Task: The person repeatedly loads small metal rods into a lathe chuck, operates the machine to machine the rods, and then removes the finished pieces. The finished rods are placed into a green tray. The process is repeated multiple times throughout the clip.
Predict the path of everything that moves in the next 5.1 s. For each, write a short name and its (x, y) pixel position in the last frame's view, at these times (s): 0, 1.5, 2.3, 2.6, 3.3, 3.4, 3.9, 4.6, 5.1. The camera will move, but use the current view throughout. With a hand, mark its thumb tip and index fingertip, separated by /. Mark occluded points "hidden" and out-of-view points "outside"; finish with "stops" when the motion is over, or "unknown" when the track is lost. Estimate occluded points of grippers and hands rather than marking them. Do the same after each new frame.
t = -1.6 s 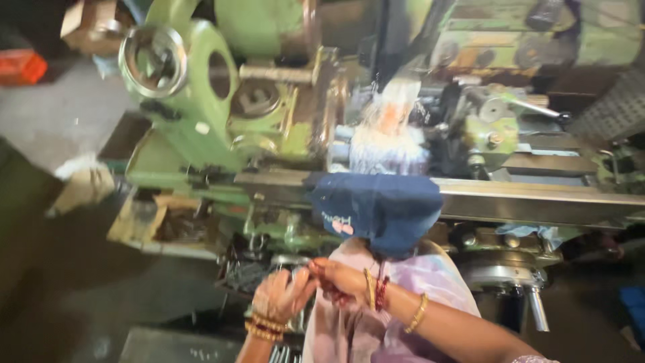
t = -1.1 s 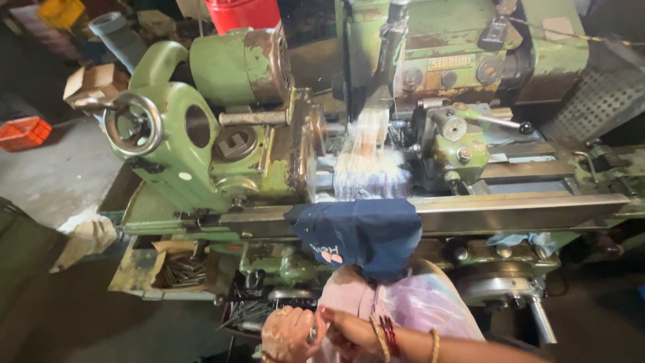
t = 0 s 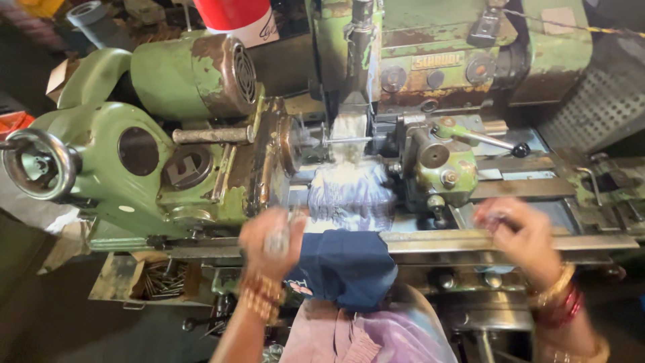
small metal rod: hidden (366, 146) (366, 146) (354, 145) (351, 151) (351, 150) (355, 145) (356, 139) (356, 139)
metal drive dog ring clamp: (322, 139) (322, 139) (322, 139) hidden hidden hidden hidden hidden (175, 313)
metal drive dog ring clamp: (279, 239) (341, 131) (343, 133) (327, 137) (328, 146) (327, 145) (326, 146) (326, 145) hidden
left hand: (303, 213)/(294, 230) (347, 124)/(348, 130) (348, 123)/(354, 133) (334, 118)/(344, 126) (331, 133)/(342, 145) (329, 132)/(341, 141) (328, 130)/(335, 133) (377, 157)/(351, 141) (185, 299)/(186, 307)
right hand: (486, 221)/(485, 213) (515, 149)/(517, 140) (518, 149)/(518, 139) (511, 161)/(513, 154) (523, 153)/(522, 143) (523, 153)/(523, 143) (514, 167)/(511, 155) (529, 279)/(534, 269) (377, 324)/(368, 315)

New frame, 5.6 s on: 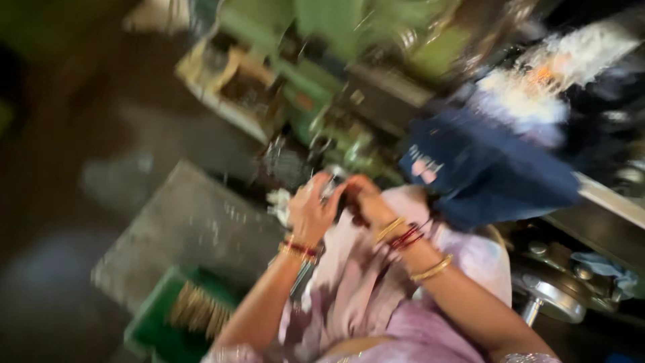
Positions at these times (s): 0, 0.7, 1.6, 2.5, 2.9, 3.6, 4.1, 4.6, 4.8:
small metal rod: (329, 188) (282, 204) (277, 243) (272, 253) (272, 253) (272, 253) hidden hidden hidden
small metal rod: hidden hidden hidden hidden hidden hidden (372, 186) (393, 188) hidden
metal drive dog ring clamp: (336, 174) hidden (391, 181) (380, 199) (369, 199) (357, 193) (373, 172) (403, 179) hidden
left hand: (341, 187)/(328, 176) (336, 223)/(341, 210) (280, 251)/(279, 243) (239, 322)/(239, 323) (236, 319)/(230, 311) (154, 291)/(145, 289) (378, 190)/(372, 161) (404, 182)/(402, 168) (416, 205)/(416, 187)
right hand: (351, 191)/(345, 189) (355, 222)/(357, 233) (403, 192)/(403, 201) (393, 205)/(396, 214) (382, 201)/(384, 211) (369, 201)/(371, 201) (387, 184)/(381, 195) (412, 179)/(410, 186) (412, 189)/(410, 206)

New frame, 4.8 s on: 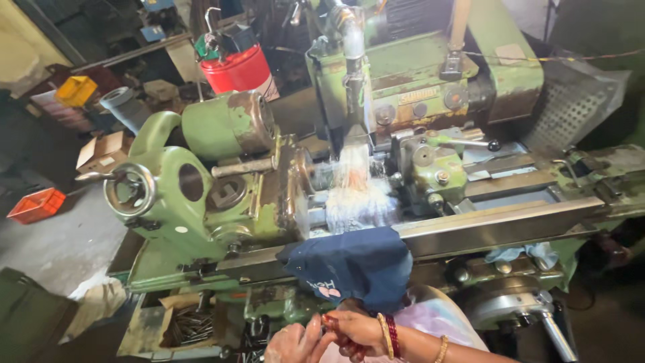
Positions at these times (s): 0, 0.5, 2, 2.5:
left hand: (325, 328)/(313, 316) (356, 326)/(341, 328) (349, 158)/(352, 165) (348, 154)/(350, 160)
right hand: (324, 315)/(333, 329) (372, 309)/(372, 318) (495, 160)/(493, 151) (497, 156)/(495, 149)

